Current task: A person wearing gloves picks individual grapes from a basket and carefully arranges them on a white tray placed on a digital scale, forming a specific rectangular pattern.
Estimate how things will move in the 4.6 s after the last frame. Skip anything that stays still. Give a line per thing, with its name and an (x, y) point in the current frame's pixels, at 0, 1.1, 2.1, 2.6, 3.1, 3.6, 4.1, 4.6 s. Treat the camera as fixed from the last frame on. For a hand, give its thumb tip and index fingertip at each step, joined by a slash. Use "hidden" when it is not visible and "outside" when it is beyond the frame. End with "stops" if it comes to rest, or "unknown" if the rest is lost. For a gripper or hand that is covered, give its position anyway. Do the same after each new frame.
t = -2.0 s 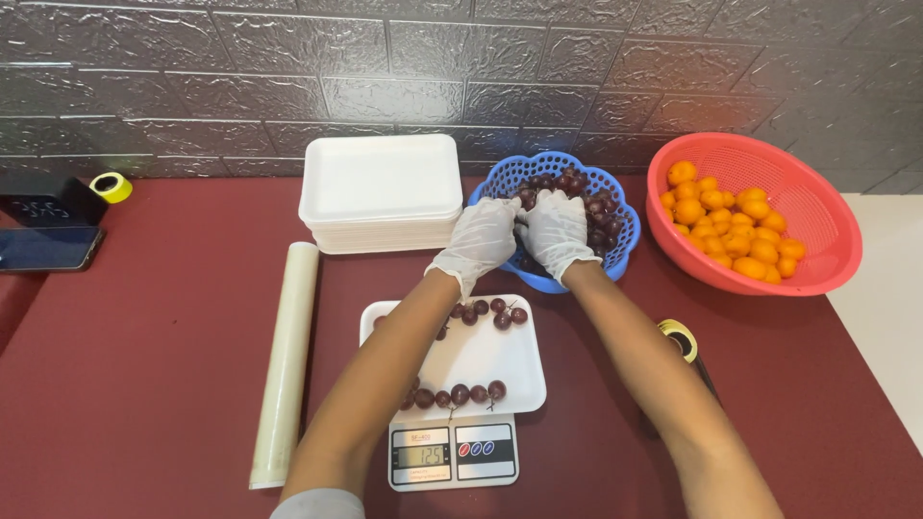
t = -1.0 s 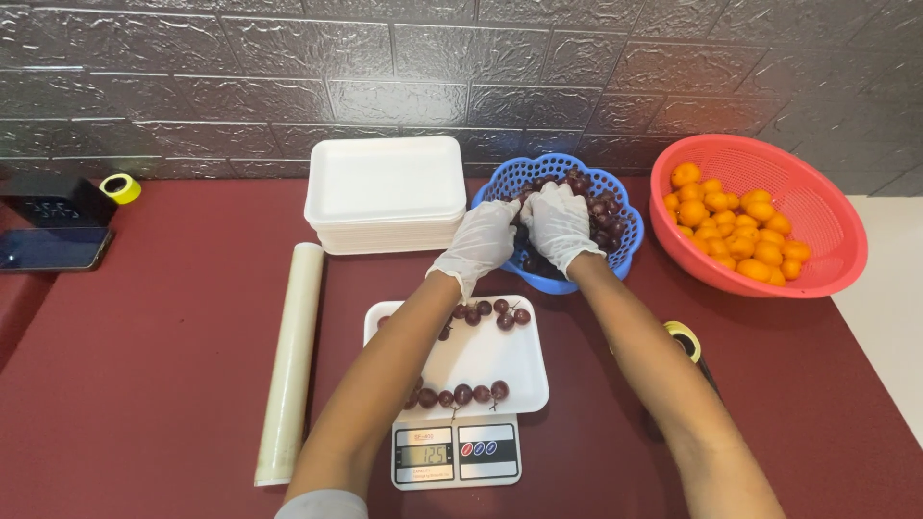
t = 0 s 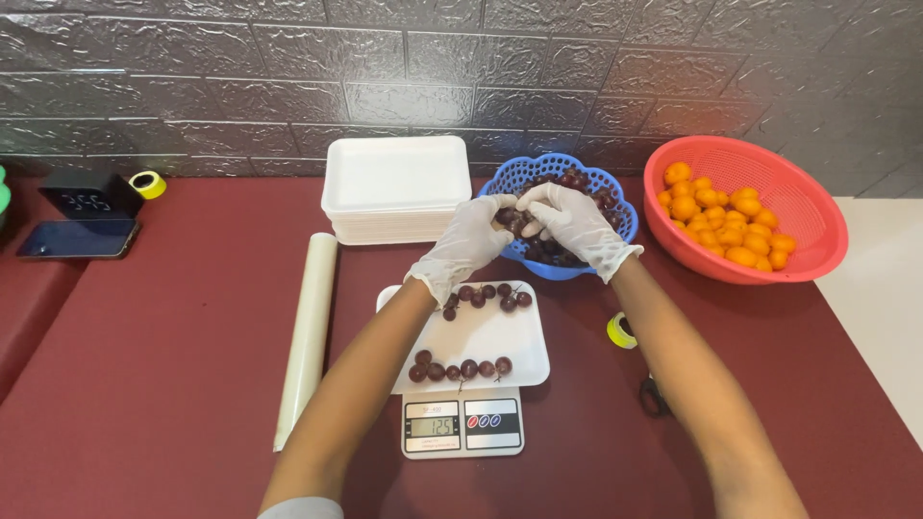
small red grape cluster: (512, 221) (399, 316) (395, 349) (462, 315) (525, 338) (521, 346) stops
left hand: (511, 236)/(520, 203) (401, 342)/(408, 301) (396, 375)/(386, 360) (462, 336)/(454, 310) (525, 363)/(518, 330) (525, 374)/(516, 338) stops
right hand: (534, 207)/(520, 204) (423, 323)/(412, 302) (399, 353)/(382, 337) (474, 310)/(458, 292) (529, 337)/(522, 321) (526, 350)/(524, 332) stops

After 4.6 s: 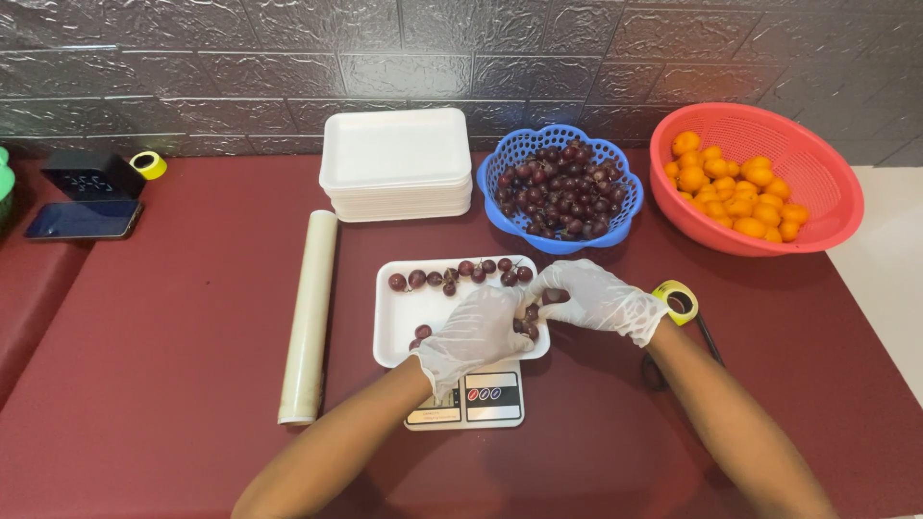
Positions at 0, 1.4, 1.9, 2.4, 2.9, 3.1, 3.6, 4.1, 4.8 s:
left hand: (528, 348)/(521, 309) (429, 275)/(429, 272) (485, 209)/(481, 203) (514, 188)/(519, 186) (519, 187)/(499, 184) (505, 194)/(497, 186) (509, 181)/(517, 167) (506, 191)/(515, 179) (503, 195)/(515, 180)
right hand: (532, 319)/(527, 302) (553, 275)/(539, 262) (598, 187)/(592, 163) (546, 181)/(538, 160) (511, 182)/(503, 177) (508, 185)/(504, 182) (516, 175)/(513, 165) (507, 174)/(509, 169) (541, 202)/(532, 186)

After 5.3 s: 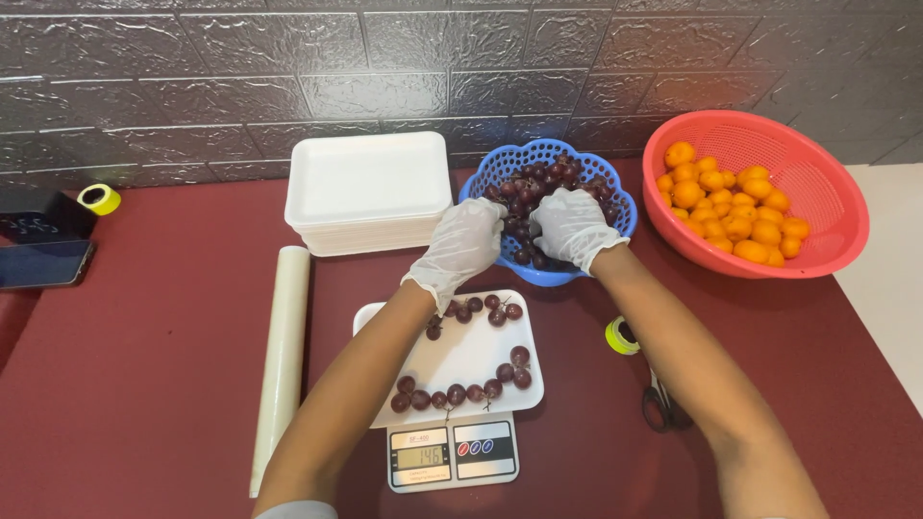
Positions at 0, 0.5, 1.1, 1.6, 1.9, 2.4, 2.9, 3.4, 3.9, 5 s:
single red grape: hidden hidden hidden hidden hidden (508, 229) (396, 348) (380, 387) (380, 402) (383, 403)
left hand: (498, 227)/(507, 218) (504, 230)/(507, 227) (497, 225)/(502, 219) (497, 230)/(503, 226) (496, 229)/(502, 225) (453, 260)/(463, 244) (374, 361)/(380, 348) (335, 409)/(361, 398) (336, 417)/(365, 412) (348, 394)/(366, 373)
right hand: (532, 244)/(537, 227) (520, 261)/(520, 244) (508, 225)/(511, 211) (525, 244)/(534, 231) (511, 251)/(528, 235) (499, 250)/(490, 224) (392, 378)/(385, 346) (374, 419)/(378, 389) (370, 430)/(375, 392) (379, 386)/(370, 361)

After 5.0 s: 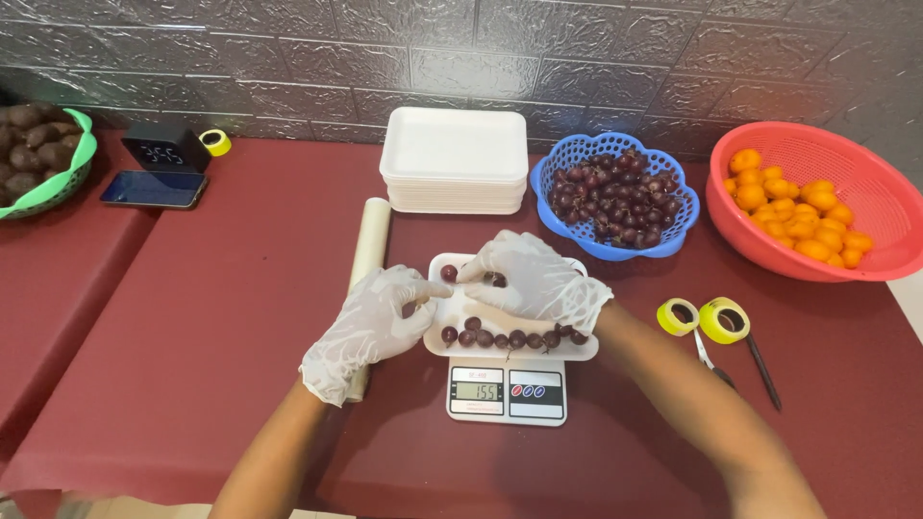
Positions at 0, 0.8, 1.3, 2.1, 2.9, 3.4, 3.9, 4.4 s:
short sprig of red grapes: hidden hidden hidden hidden (584, 239) (578, 282) (578, 292) (579, 293)
left hand: (428, 313)/(444, 300) (534, 211)/(538, 206) (587, 195)/(588, 192) (573, 191)/(581, 188) (566, 230)/(571, 222) (566, 276)/(571, 269) (566, 285)/(572, 281) (567, 286)/(572, 279)
right hand: (464, 301)/(455, 282) (610, 177)/(604, 146) (628, 197)/(625, 173) (571, 209)/(577, 204) (595, 239)/(598, 236) (588, 283)/(591, 281) (585, 296)/(590, 297) (588, 292)/(592, 293)

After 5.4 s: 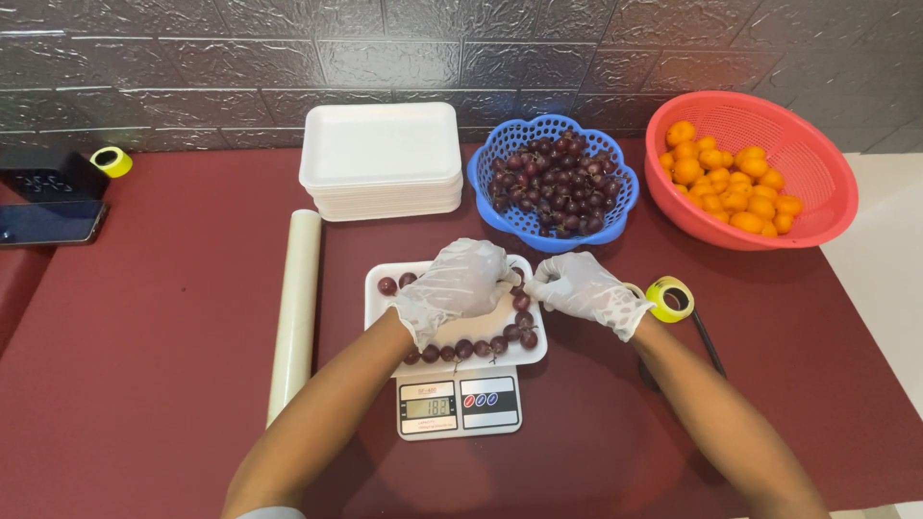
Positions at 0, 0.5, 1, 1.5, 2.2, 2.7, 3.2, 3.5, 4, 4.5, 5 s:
red grapes on a stem: hidden hidden hidden hidden hidden hidden (506, 199) (467, 252) (407, 307) (379, 326) (380, 327)
left hand: (506, 290)/(503, 280) (507, 266)/(509, 265) (483, 264)/(484, 262) (487, 264)/(489, 262) (504, 184)/(514, 176) (505, 187)/(514, 179) (486, 213)/(493, 200) (449, 262)/(452, 241) (403, 323)/(408, 306) (370, 335)/(370, 325) (373, 340)/(371, 328)
right hand: (529, 292)/(535, 300) (527, 264)/(542, 279) (528, 250)/(535, 262) (530, 254)/(541, 265) (543, 177)/(541, 167) (524, 177)/(529, 184) (524, 189)/(528, 188) (477, 238)/(481, 233) (408, 298)/(409, 286) (377, 319)/(375, 306) (373, 323)/(373, 312)

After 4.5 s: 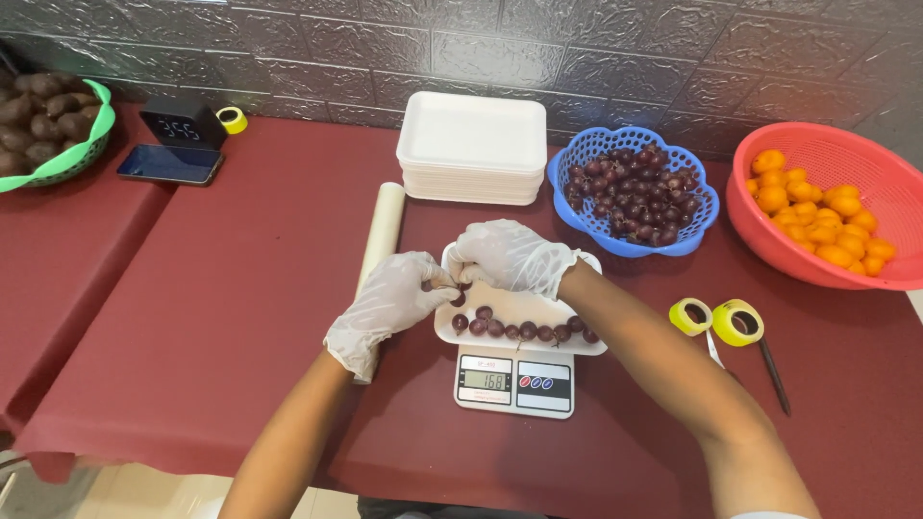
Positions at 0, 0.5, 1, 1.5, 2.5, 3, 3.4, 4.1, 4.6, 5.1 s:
red grapes on a stem: (460, 293) (460, 294) (481, 261) (482, 265) (482, 255) (482, 254) (481, 255) (470, 262) (463, 268) (463, 270)
left hand: (450, 300)/(450, 291) (452, 305)/(449, 295) (462, 270)/(466, 263) (475, 277)/(478, 265) (453, 271)/(462, 253) (459, 274)/(467, 254) (464, 275)/(464, 262) (463, 285)/(458, 268) (458, 279)/(449, 264) (458, 282)/(445, 281)
right hand: (460, 285)/(460, 274) (456, 288)/(456, 279) (476, 247)/(476, 231) (481, 252)/(482, 241) (488, 246)/(492, 227) (488, 243)/(494, 224) (483, 240)/(488, 218) (472, 241)/(472, 227) (455, 251)/(454, 250) (457, 258)/(458, 253)

